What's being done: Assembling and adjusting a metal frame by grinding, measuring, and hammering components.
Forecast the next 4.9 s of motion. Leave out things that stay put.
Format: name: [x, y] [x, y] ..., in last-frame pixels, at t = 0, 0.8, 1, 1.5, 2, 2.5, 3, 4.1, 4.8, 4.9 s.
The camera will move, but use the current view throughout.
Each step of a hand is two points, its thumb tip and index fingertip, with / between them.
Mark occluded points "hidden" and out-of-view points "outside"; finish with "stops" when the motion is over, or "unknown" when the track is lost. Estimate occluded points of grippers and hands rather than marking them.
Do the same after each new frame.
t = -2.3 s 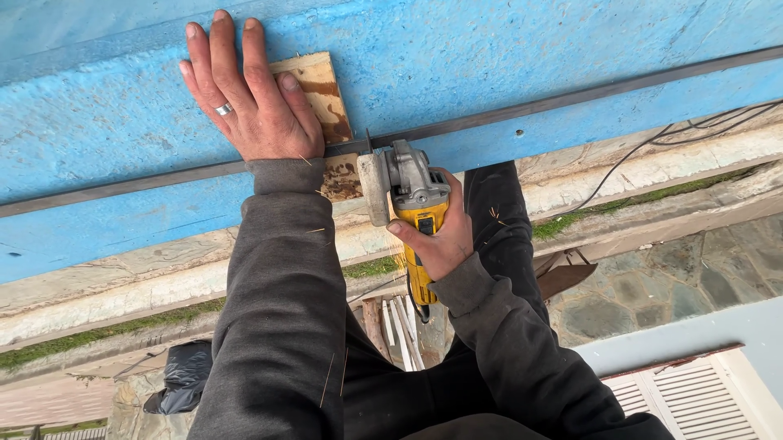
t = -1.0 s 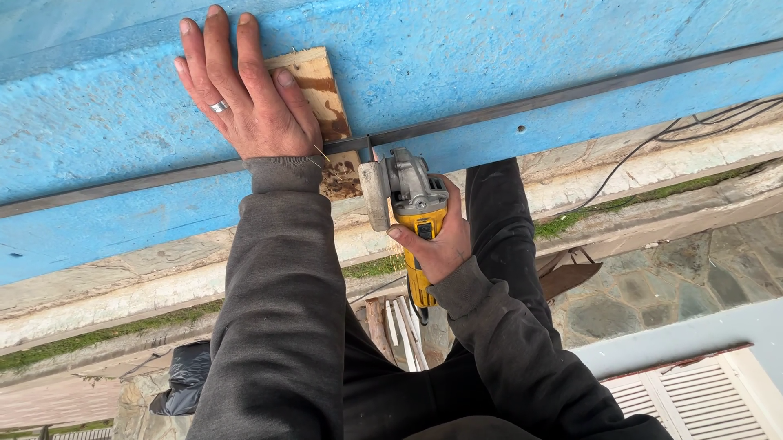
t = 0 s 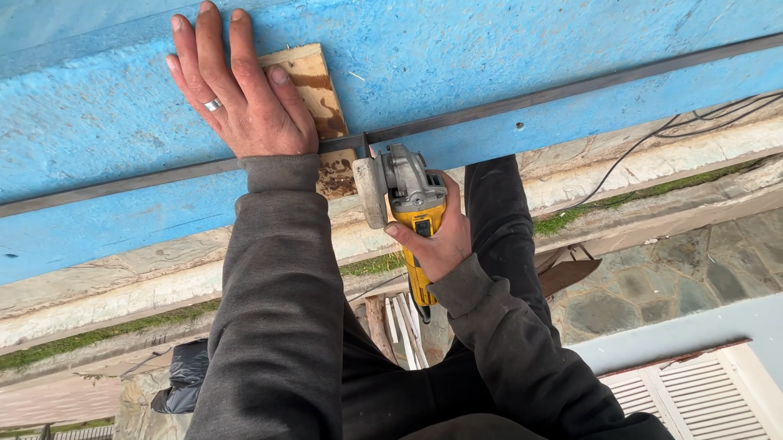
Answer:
yellow angle grinder: [414, 213] [414, 210] [414, 209] [413, 209] [414, 206] [414, 208] [446, 283] [584, 275] [655, 346] [593, 345]
left hand: [269, 68]/[239, 15] [269, 66]/[239, 13] [270, 66]/[238, 14] [271, 66]/[238, 13] [270, 65]/[238, 13] [272, 68]/[239, 14] [272, 70]/[242, 20] [593, 356]/[541, 296] [666, 425]/[600, 370] [617, 425]/[561, 377]
right hand: [390, 228]/[430, 174] [392, 225]/[429, 170] [390, 224]/[429, 169] [390, 225]/[430, 171] [389, 222]/[430, 167] [389, 223]/[431, 168] [430, 305]/[458, 231] [632, 319]/[593, 246] [701, 391]/[636, 324] [633, 374]/[581, 320]

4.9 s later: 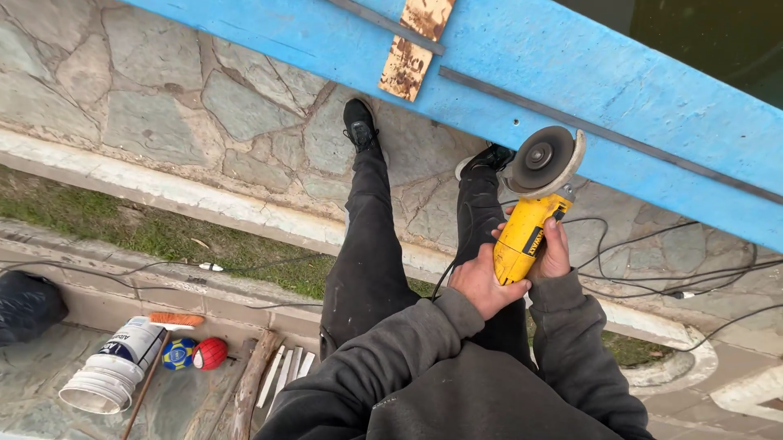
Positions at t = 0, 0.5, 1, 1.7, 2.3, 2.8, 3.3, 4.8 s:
yellow angle grinder: [532, 208] [432, 204] [484, 249] [767, 387] outside outside outside outside
long flat metal strip: [626, 142] [626, 142] [626, 142] [626, 142] [626, 142] [625, 152] [587, 147] [605, 170]
left hand: [527, 289]/[494, 260] [421, 282]/[398, 254] [451, 315]/[429, 276] [704, 416]/[699, 374] outside [705, 198]/[722, 177] [667, 168]/[680, 155] [688, 187]/[684, 177]
right hand: [555, 219]/[527, 201] [439, 208]/[427, 198] [480, 250]/[474, 237] [782, 403]/[781, 379] outside outside outside [692, 251]/[685, 245]

